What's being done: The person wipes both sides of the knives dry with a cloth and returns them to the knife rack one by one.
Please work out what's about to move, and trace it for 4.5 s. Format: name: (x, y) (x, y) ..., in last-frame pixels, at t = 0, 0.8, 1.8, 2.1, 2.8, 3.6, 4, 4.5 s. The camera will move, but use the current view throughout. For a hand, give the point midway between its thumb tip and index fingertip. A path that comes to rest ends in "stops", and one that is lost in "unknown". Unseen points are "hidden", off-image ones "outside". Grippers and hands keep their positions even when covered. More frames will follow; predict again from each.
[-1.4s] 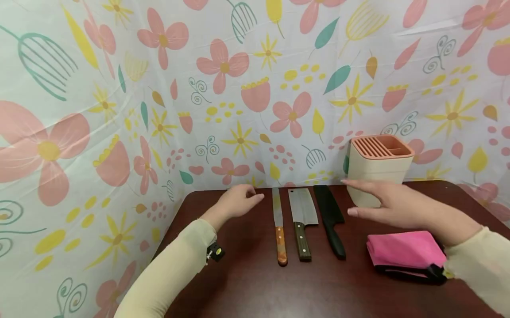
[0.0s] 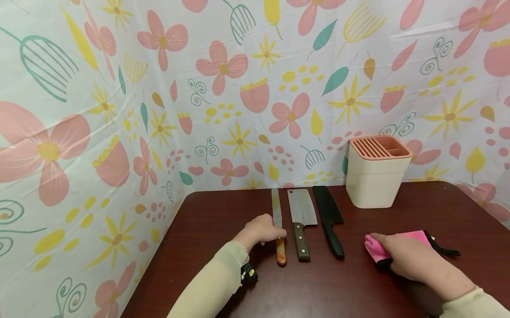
slim knife with orange wooden handle: (278, 226) (277, 226) (273, 222) (274, 220) (275, 216) (284, 200) stops
pink cloth with black trim: (401, 249) (400, 248) (397, 245) (398, 244) (372, 192) (301, 140) (281, 150) (276, 161)
left hand: (286, 236) (287, 237) (286, 231) (286, 225) (289, 221) (298, 205) stops
right hand: (390, 250) (396, 254) (397, 248) (397, 244) (379, 191) (311, 139) (292, 148) (285, 158)

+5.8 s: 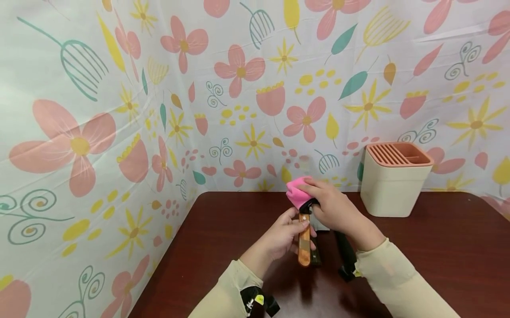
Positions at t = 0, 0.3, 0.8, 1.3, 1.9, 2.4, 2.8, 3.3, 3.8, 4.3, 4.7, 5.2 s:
pink cloth with black trim: (301, 194) (300, 199) (299, 200) (299, 203) (299, 202) (300, 207) (302, 210) (306, 211) (313, 175) (304, 157) (299, 165) (294, 177)
left hand: (319, 216) (318, 214) (316, 213) (316, 215) (316, 224) stops
right hand: (312, 194) (314, 197) (313, 200) (312, 202) (313, 202) (314, 207) (317, 208) (319, 206) (326, 173) (317, 156) (310, 164) (304, 174)

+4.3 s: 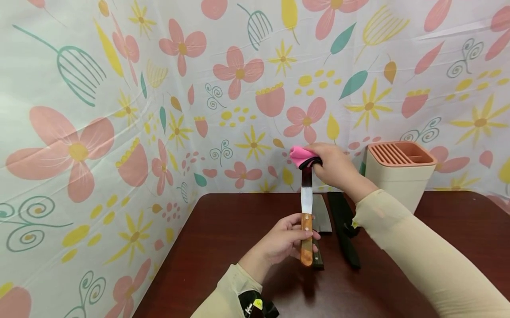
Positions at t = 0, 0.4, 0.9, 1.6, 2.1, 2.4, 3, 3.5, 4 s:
pink cloth with black trim: (304, 158) (299, 166) (295, 178) (296, 195) (298, 203) (297, 208) (299, 214) stops
right hand: (317, 157) (311, 165) (305, 176) (306, 193) (308, 204) (309, 207) (311, 213) (313, 215) (315, 213)

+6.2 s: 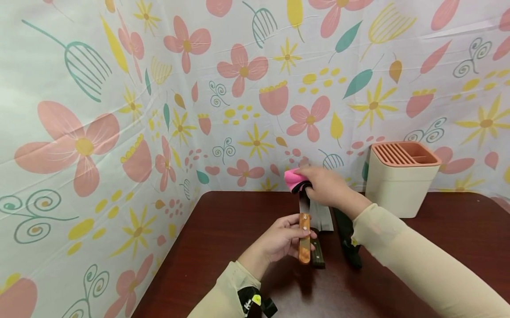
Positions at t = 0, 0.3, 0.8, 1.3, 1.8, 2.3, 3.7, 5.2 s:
slim knife with orange wooden handle: (304, 212) (305, 212) (303, 212) (303, 212) (302, 209) (300, 206) (292, 198) (292, 199)
pink cloth with black trim: (297, 181) (296, 188) (296, 196) (298, 206) (299, 209) (299, 206) (297, 223) (312, 233)
left hand: (320, 226) (320, 225) (319, 224) (320, 226) (317, 222) (311, 215) (309, 209) (303, 207)
right hand: (309, 179) (307, 186) (307, 195) (311, 202) (312, 206) (311, 202) (310, 222) (325, 230)

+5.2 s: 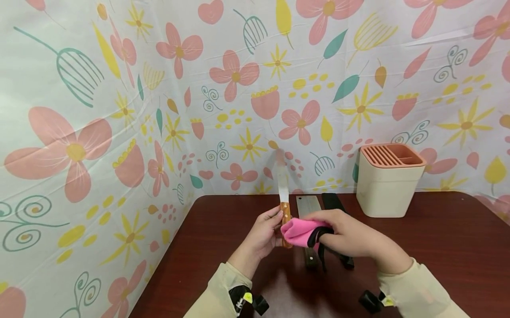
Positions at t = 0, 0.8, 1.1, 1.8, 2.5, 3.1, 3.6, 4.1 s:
slim knife with orange wooden handle: (284, 201) (292, 205) (292, 206) (286, 202) (287, 203) (289, 204) (295, 207) (295, 207)
pink cloth with black trim: (304, 233) (298, 213) (299, 215) (294, 232) (295, 248) (311, 226) (302, 211) (301, 218)
left hand: (296, 208) (302, 214) (303, 215) (297, 210) (296, 210) (299, 211) (305, 214) (304, 216)
right hand: (316, 230) (313, 213) (310, 215) (307, 230) (311, 245) (322, 222) (317, 210) (314, 217)

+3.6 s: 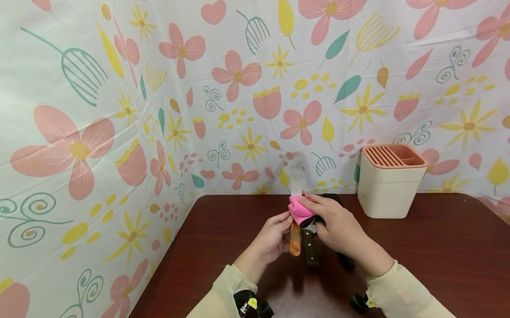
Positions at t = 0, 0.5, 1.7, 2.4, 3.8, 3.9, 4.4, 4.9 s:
slim knife with orange wooden handle: (296, 207) (296, 207) (282, 201) (282, 199) (285, 207) stops
pink cloth with black trim: (304, 211) (302, 218) (293, 242) (301, 245) (312, 230) (312, 229) (307, 195) (297, 152)
left hand: (306, 214) (305, 216) (293, 208) (292, 206) (295, 211) (296, 212) (299, 212) (300, 210)
right hand: (318, 210) (315, 217) (307, 241) (313, 239) (325, 227) (324, 225) (318, 191) (307, 150)

